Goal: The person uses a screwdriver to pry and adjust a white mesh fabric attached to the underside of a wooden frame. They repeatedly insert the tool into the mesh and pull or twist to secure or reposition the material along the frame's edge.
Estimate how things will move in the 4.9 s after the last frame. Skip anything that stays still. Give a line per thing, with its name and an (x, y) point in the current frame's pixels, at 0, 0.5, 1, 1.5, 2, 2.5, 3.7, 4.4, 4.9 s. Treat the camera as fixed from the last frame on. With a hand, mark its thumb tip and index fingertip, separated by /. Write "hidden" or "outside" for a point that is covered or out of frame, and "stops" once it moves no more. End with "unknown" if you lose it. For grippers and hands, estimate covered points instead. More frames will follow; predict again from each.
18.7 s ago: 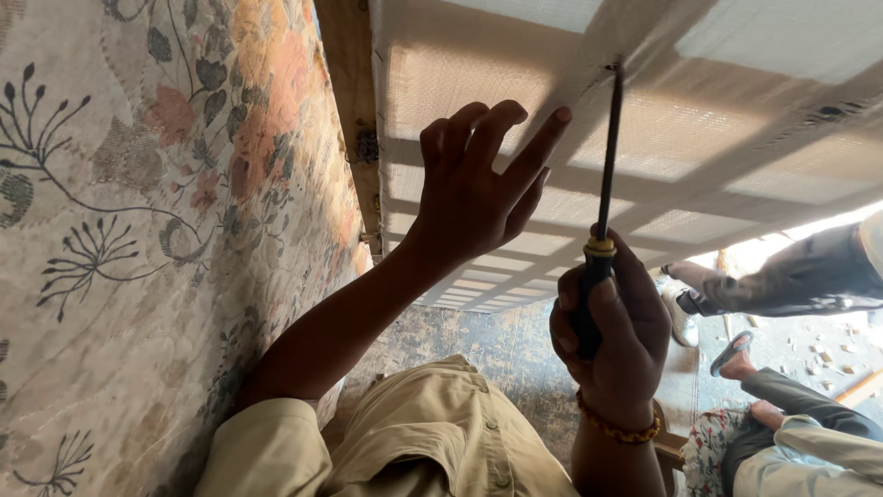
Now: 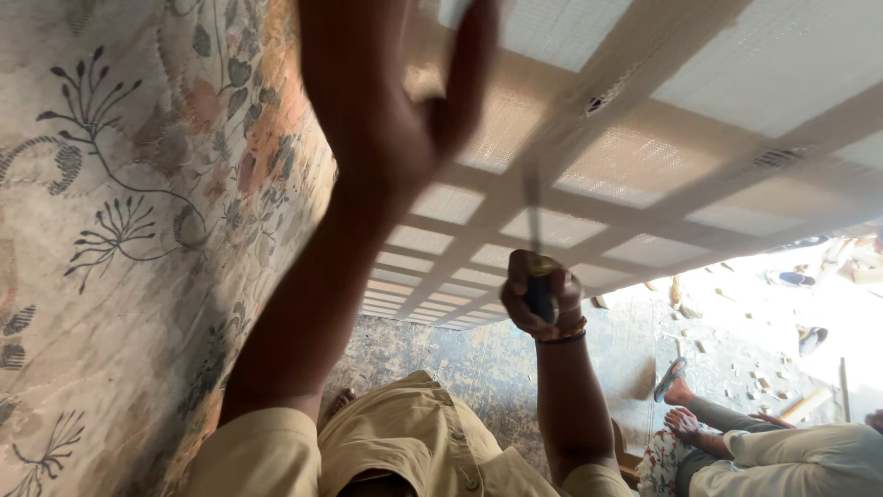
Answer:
black and yellow fork-tipped screwdriver: (537, 253) (515, 312) (497, 321) (495, 322) (496, 323) (493, 323) (491, 327) (470, 308) (498, 329)
right hand: (562, 271)/(529, 292) (527, 327)/(502, 326) (503, 333)/(488, 336) (499, 337)/(486, 338) (499, 337)/(485, 338) (495, 337)/(481, 339) (494, 342)/(481, 343) (474, 346)/(489, 332) (497, 334)/(492, 344)

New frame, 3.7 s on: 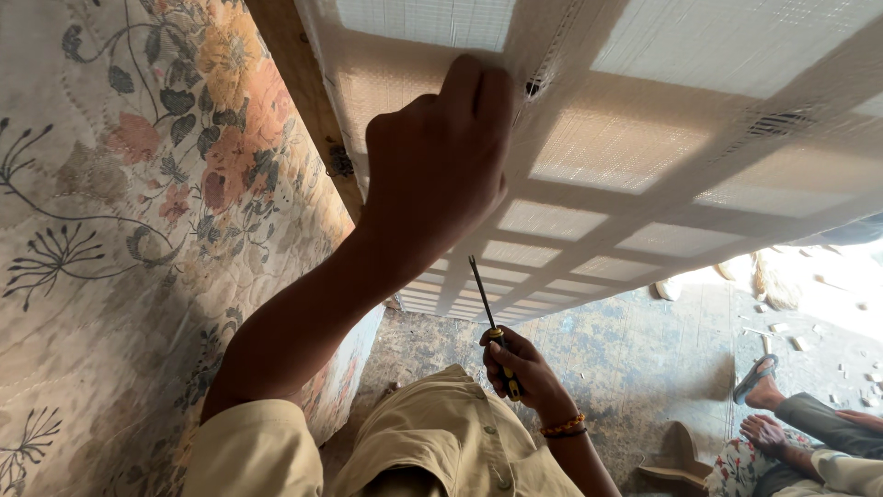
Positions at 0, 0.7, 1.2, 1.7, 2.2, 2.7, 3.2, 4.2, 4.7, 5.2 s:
black and yellow fork-tipped screwdriver: (494, 329) (471, 309) (511, 330) (427, 351) (455, 350) (495, 350) (520, 311) (547, 209) (568, 212) (601, 248)
left hand: (485, 122)/(488, 101) (468, 314)/(470, 313) (509, 350)/(508, 348) (441, 359)/(439, 356) (458, 355)/(455, 346) (487, 351)/(481, 337) (434, 435)/(444, 413) (438, 485)/(454, 431) (475, 127)/(504, 95) (497, 90)/(511, 53)
right hand: (495, 343)/(484, 345) (473, 348)/(490, 333) (512, 336)/(506, 345) (684, 364)/(691, 365) (496, 366)/(490, 356) (485, 371)/(483, 363) (502, 345)/(509, 319) (536, 245)/(572, 204) (563, 248)/(592, 205) (581, 282)/(619, 246)

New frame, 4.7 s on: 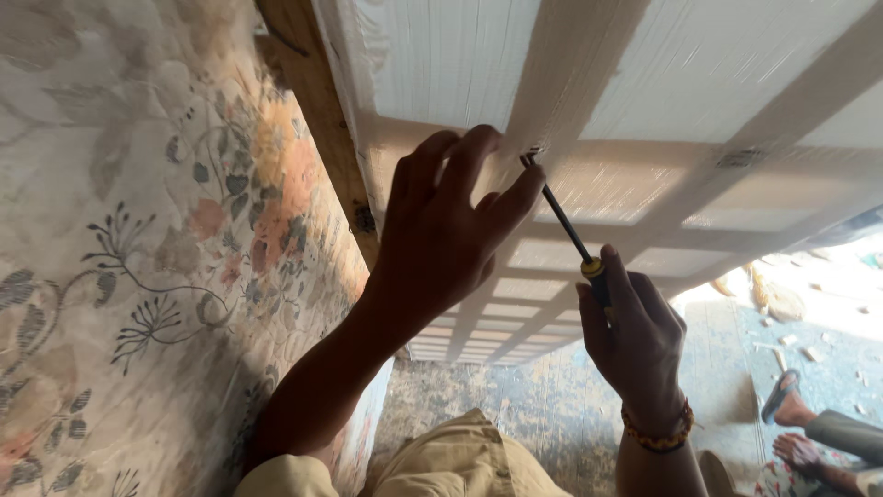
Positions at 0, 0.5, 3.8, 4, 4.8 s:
black and yellow fork-tipped screwdriver: (585, 254) (616, 282) (588, 269) (579, 265) (604, 265)
left hand: (505, 194)/(529, 170) (520, 163)/(531, 138) unknown
right hand: (584, 284)/(605, 247) (602, 313)/(632, 279) (584, 304)/(608, 271) (584, 297)/(607, 256) (625, 326)/(633, 258)

